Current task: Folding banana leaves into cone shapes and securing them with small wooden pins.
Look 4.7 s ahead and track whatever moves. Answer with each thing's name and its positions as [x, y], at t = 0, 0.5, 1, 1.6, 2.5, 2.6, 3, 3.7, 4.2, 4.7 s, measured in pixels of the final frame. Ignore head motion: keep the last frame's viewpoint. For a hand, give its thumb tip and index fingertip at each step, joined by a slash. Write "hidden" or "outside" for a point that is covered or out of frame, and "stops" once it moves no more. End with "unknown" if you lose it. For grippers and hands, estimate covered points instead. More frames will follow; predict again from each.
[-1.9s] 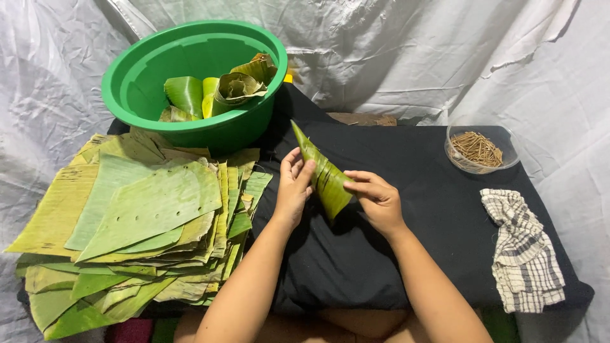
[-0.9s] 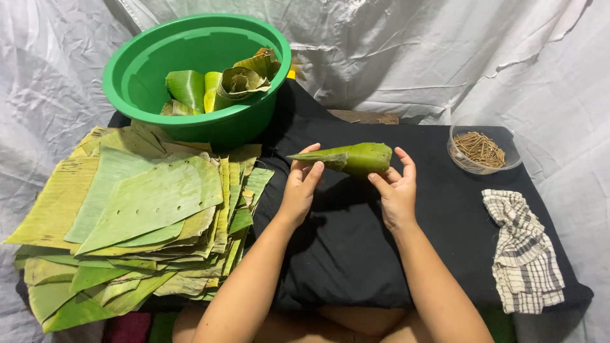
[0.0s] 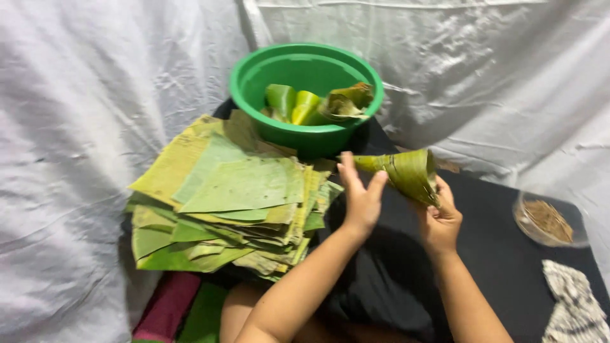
olive-green banana leaf cone: [402, 173] [330, 89] [318, 106] [311, 113] stops
green banana leaf with small holes: [248, 184] [248, 184] [248, 184] [268, 183] [350, 177] [391, 203] [451, 284] [454, 283] [473, 282] [434, 280]
white checkered cloth: [575, 305] [575, 305] [575, 305] [575, 305] [575, 305] [575, 305] [575, 305] [603, 326] [469, 309] [500, 299]
left hand: [385, 173]/[345, 150] [333, 99]/[308, 66] [310, 112]/[302, 102] [233, 184]/[214, 177] [297, 179]/[289, 167] [338, 204]/[339, 199] [392, 282]/[395, 276] [396, 298]/[397, 271] [392, 299]/[391, 275] [391, 308]/[392, 276]
right hand: [409, 198]/[416, 186] [345, 118]/[335, 108] [324, 128]/[323, 118] [317, 183]/[324, 172] [410, 192]/[414, 187] [453, 214]/[457, 209] [518, 293]/[523, 281] [587, 305]/[602, 284] [412, 275]/[403, 259] [464, 247]/[465, 248]

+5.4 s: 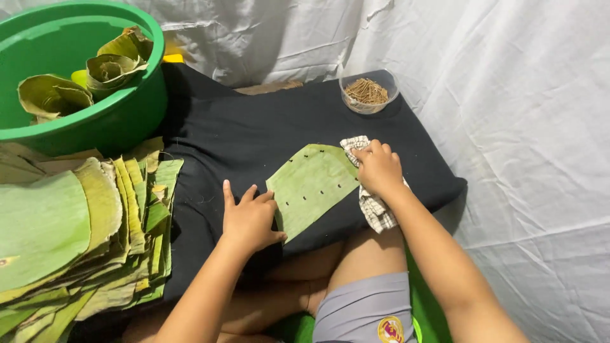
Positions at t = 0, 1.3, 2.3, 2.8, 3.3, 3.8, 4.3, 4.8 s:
green banana leaf with small holes: [311, 186] [311, 181] [306, 178] [317, 160] [296, 179] [308, 166] [303, 179] [303, 160]
white checkered cloth: [375, 191] [418, 163] [409, 160] [298, 187] [349, 169] [324, 203] [410, 163] [409, 161]
left hand: [282, 238]/[271, 209] [293, 238]/[288, 216] [274, 207]/[255, 194] [283, 212]/[255, 189] [283, 212]/[252, 188] [282, 214]/[250, 189] [287, 214]/[266, 192] [287, 202]/[278, 189]
right hand: [363, 165]/[354, 156] [363, 173]/[356, 170] [384, 160]/[383, 142] [278, 178]/[271, 169] [330, 150]/[320, 144] [300, 196]/[285, 182] [366, 162]/[350, 143] [340, 137]/[332, 134]

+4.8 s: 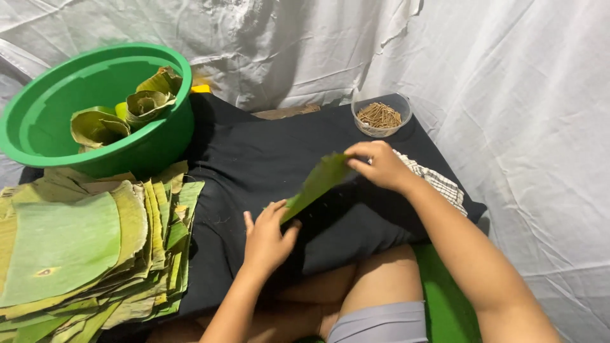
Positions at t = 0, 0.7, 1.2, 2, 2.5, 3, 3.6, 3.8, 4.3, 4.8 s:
green banana leaf with small holes: [316, 184] [290, 176] [288, 165] [286, 156] [288, 168] [285, 172] [285, 177] [285, 167] [295, 170] [295, 175]
left hand: [300, 225]/[292, 212] [261, 186]/[261, 179] [263, 178]/[264, 169] [253, 167]/[241, 149] [273, 191]/[269, 154] [285, 204]/[288, 192] [293, 195]/[293, 193] [296, 189]/[257, 157] [298, 191]/[291, 180] [281, 175]/[293, 185]
right hand: [353, 162]/[345, 159] [317, 151]/[313, 149] [313, 143]/[335, 140] [289, 166]/[291, 160] [290, 180]/[285, 168] [300, 169]/[288, 161] [286, 186]/[285, 164] [286, 180]/[288, 162] [287, 177]/[290, 162] [295, 200]/[292, 160]

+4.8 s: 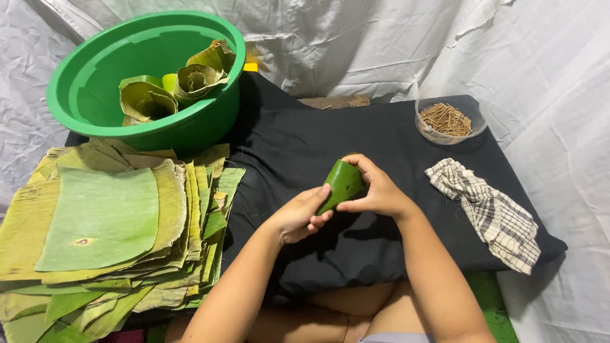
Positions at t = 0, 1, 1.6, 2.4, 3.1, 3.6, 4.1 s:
green banana leaf with small holes: [341, 184] [337, 185] [348, 164] [352, 185] [346, 169] [344, 160] [348, 164]
left hand: [327, 183]/[337, 194] [338, 226]/[314, 178] [326, 195]/[323, 165] [336, 214]/[336, 196] [328, 208]/[335, 190] [326, 198]/[330, 197] [324, 192]/[337, 184]
right hand: [338, 212]/[340, 167] [336, 195]/[331, 183] [385, 147]/[386, 142] [351, 175]/[362, 188] [375, 156]/[397, 132] [334, 201]/[380, 136] [330, 209]/[360, 144]

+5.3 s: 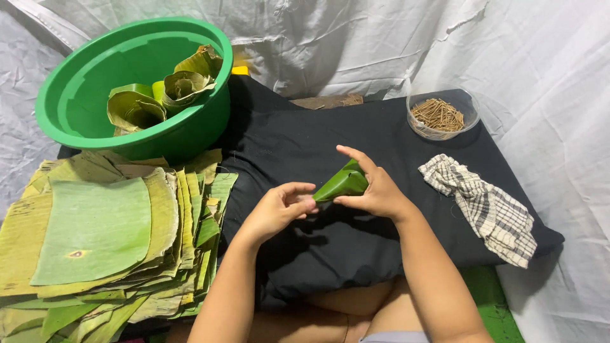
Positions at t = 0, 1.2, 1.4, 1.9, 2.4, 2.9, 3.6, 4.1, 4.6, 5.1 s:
green banana leaf with small holes: [343, 184] [345, 188] [351, 183] [388, 114] [409, 89] [408, 85] [404, 79] [396, 74] [397, 74] [404, 77]
left hand: [313, 204]/[312, 189] [319, 204]/[321, 195] [316, 201]/[319, 192] [353, 147]/[352, 143] [397, 130]/[399, 130] [396, 127]/[399, 128] [393, 122]/[398, 124] [389, 118]/[398, 120] [391, 119]/[399, 120] [394, 119]/[398, 121]
right hand: [339, 205]/[338, 150] [348, 201]/[347, 154] [362, 186]/[362, 151] [491, 106]/[501, 102] [441, 119]/[437, 116] [429, 129]/[433, 123] [423, 108]/[427, 99] [411, 108]/[415, 105] [410, 111]/[413, 108] [410, 112]/[412, 109]

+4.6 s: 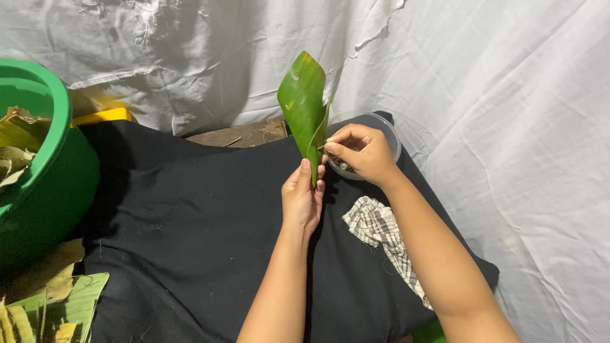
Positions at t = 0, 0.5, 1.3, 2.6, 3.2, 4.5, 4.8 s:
green banana leaf with small holes: [304, 108] [313, 109] [325, 108] [345, 113] [335, 131] [177, 238] [177, 246]
small wooden pin: [321, 147] [324, 149] [328, 152] [325, 159] [303, 161] hidden hidden
left hand: [304, 159]/[315, 157] [309, 158]/[316, 157] [315, 161]/[319, 158] [305, 161]/[316, 164] [293, 156]/[290, 161] [150, 222]/[175, 216] [140, 230]/[162, 224]
right hand: [323, 149]/[326, 146] [324, 151]/[325, 147] [329, 150]/[328, 152] [332, 129]/[373, 86] [331, 150]/[336, 123] [220, 241]/[181, 236] [220, 259]/[219, 212]

